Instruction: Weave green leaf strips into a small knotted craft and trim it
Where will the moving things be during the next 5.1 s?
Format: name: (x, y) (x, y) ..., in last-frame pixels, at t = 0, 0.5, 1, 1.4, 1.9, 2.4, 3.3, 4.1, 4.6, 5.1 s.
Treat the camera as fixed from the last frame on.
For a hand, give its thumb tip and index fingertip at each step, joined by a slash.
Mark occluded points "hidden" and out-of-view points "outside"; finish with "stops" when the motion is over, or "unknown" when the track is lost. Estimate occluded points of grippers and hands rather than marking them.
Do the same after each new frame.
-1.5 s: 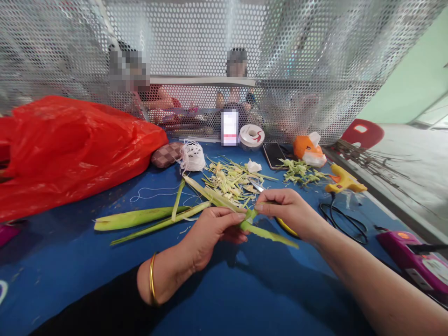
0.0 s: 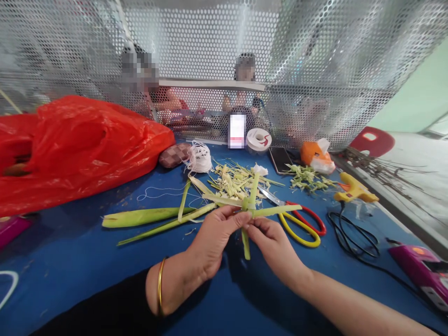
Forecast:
green leaf strip weaving: (249, 210) (246, 208) (247, 207) (246, 214) (241, 207) (254, 226) (256, 231) (256, 258) (263, 259) (265, 263)
left hand: (257, 215)/(255, 212) (252, 214)/(245, 199) (252, 210)/(248, 199) (254, 214)/(247, 208) (246, 206)/(242, 199) (260, 216)/(258, 227) (264, 233)/(258, 241) (276, 277)/(275, 279) (278, 252)/(270, 277) (283, 265)/(284, 285)
right hand: (240, 223)/(241, 236) (236, 242)/(252, 257) (258, 215)/(261, 206) (252, 220)/(260, 240) (256, 223)/(269, 242) (254, 208)/(261, 222) (252, 214)/(260, 226) (243, 245)/(247, 241) (251, 223)/(261, 229) (250, 223)/(260, 230)

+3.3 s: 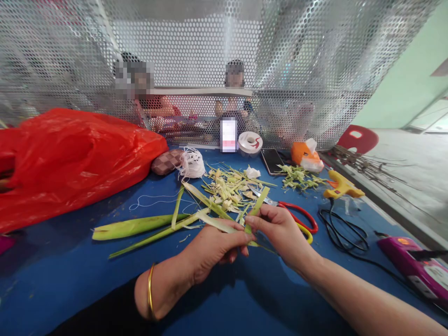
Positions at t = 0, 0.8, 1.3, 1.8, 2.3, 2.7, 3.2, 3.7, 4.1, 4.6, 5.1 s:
green leaf strip weaving: (249, 234) (249, 261) (255, 262) (257, 266) (247, 247) (246, 240) (238, 223) (240, 226) (245, 224) (248, 232) (255, 254)
left hand: (255, 236)/(251, 244) (268, 279)/(268, 281) (269, 254)/(262, 280) (274, 266)/(277, 287) (258, 234)/(258, 257) (254, 236)/(253, 250) (256, 233)/(246, 237) (252, 237)/(241, 234) (251, 224)/(247, 234) (257, 236)/(253, 245) (268, 249)/(266, 269)
right hand: (244, 217)/(252, 229) (235, 249)/(240, 245) (242, 227)/(253, 232) (242, 227)/(252, 233) (250, 233)/(261, 244) (248, 220)/(252, 230) (242, 230)/(257, 247) (250, 237)/(265, 253) (246, 209)/(248, 222) (245, 212)/(256, 233) (241, 233)/(248, 233)

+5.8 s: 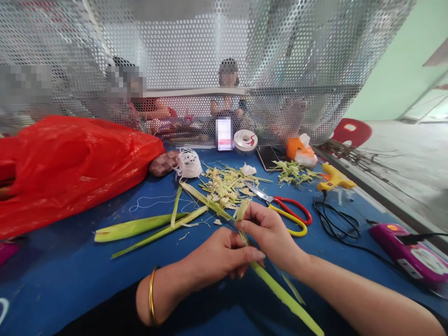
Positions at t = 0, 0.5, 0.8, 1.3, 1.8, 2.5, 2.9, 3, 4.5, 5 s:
green leaf strip weaving: (250, 251) (224, 204) (231, 211) (233, 214) (231, 214) (235, 215) (233, 213) (229, 208) (240, 226) (243, 228)
left hand: (269, 253)/(264, 270) (237, 211)/(236, 210) (244, 217)/(244, 208) (243, 216)/(244, 218) (239, 214)/(240, 206) (244, 216)/(245, 212) (239, 211)/(239, 208) (237, 208)/(238, 207) (247, 226)/(248, 235) (249, 233)/(244, 242)
right hand: (237, 221)/(244, 226) (246, 225)/(246, 235) (223, 231)/(220, 230) (225, 236)/(232, 247) (223, 239)/(234, 252) (229, 230)/(230, 239) (227, 226)/(228, 237) (236, 212)/(234, 225) (238, 211)/(244, 221) (242, 210)/(247, 220)

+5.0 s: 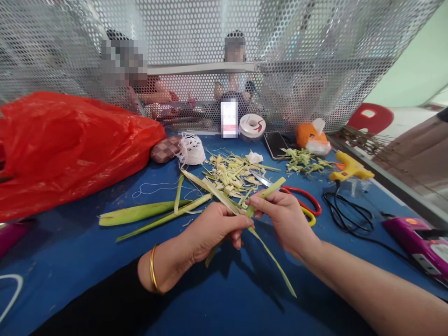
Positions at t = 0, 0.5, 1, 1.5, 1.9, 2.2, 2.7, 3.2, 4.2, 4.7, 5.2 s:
green leaf strip weaving: (249, 217) (253, 229) (256, 234) (232, 197) (238, 205) (241, 209) (240, 207) (241, 205) (242, 205) (245, 210) (241, 209)
left hand: (255, 223)/(249, 231) (255, 214)/(262, 238) (265, 232)/(262, 249) (240, 190)/(240, 195) (241, 193)/(243, 198) (251, 210)/(243, 204) (251, 205)/(245, 207) (245, 196)/(244, 199) (247, 204)/(251, 191) (251, 212)/(255, 199) (250, 207)/(255, 204)
right hand: (248, 199)/(254, 209) (260, 187)/(269, 206) (245, 205)/(254, 212) (300, 165)/(291, 171) (243, 203)/(242, 212) (245, 203)/(248, 214) (243, 204)/(249, 215) (244, 202)/(247, 206) (243, 205)/(236, 202) (277, 175)/(298, 149) (250, 202)/(241, 197)

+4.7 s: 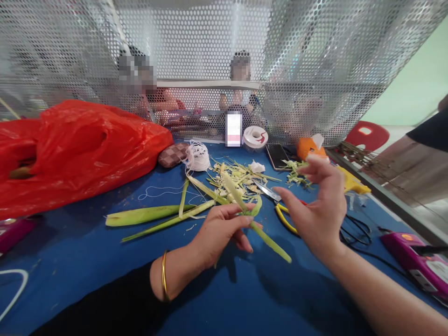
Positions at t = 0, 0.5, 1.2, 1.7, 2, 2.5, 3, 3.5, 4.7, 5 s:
green leaf strip weaving: (249, 217) (246, 215) (236, 216) (236, 213) (239, 218) (239, 210) stops
left hand: (254, 219)/(258, 206) (255, 214)/(259, 211) (243, 206)/(246, 205) (242, 205)/(243, 200) (246, 209)/(247, 204) (241, 204)/(246, 201) (239, 204)/(243, 196) (238, 204)/(245, 201) (243, 201)/(244, 202) (241, 199)/(243, 200)
right hand: (280, 185)/(300, 163) (254, 209)/(246, 204) (244, 254)/(232, 244) (234, 251)/(221, 244) (235, 249)/(226, 246) (253, 203)/(256, 209) (252, 209)/(248, 212) (250, 217)/(242, 217) (245, 221)/(237, 221) (249, 211)/(243, 216)

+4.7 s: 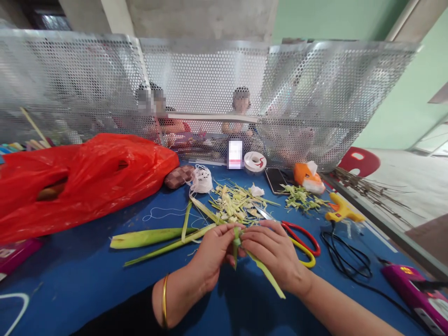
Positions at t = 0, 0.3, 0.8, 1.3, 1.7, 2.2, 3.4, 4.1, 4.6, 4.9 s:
green leaf strip weaving: (238, 239) (239, 237) (242, 238) (245, 242) (233, 228) (234, 232) (244, 245) (242, 249) (245, 242) (248, 239)
left hand: (245, 227)/(246, 228) (244, 225)/(245, 225) (250, 230)/(250, 228) (256, 244)/(253, 237) (238, 225)/(234, 219) (242, 228)/(235, 222) (252, 242)/(245, 237) (251, 250)/(254, 248) (249, 237)/(249, 240) (257, 252)/(256, 238)
right hand: (247, 249)/(240, 248) (251, 238)/(245, 243) (246, 232)/(256, 241) (246, 238)/(254, 244) (297, 198)/(282, 200) (351, 185)/(368, 192) (257, 242)/(251, 241) (248, 249)/(243, 249) (251, 245)/(248, 246) (254, 241)/(250, 241)

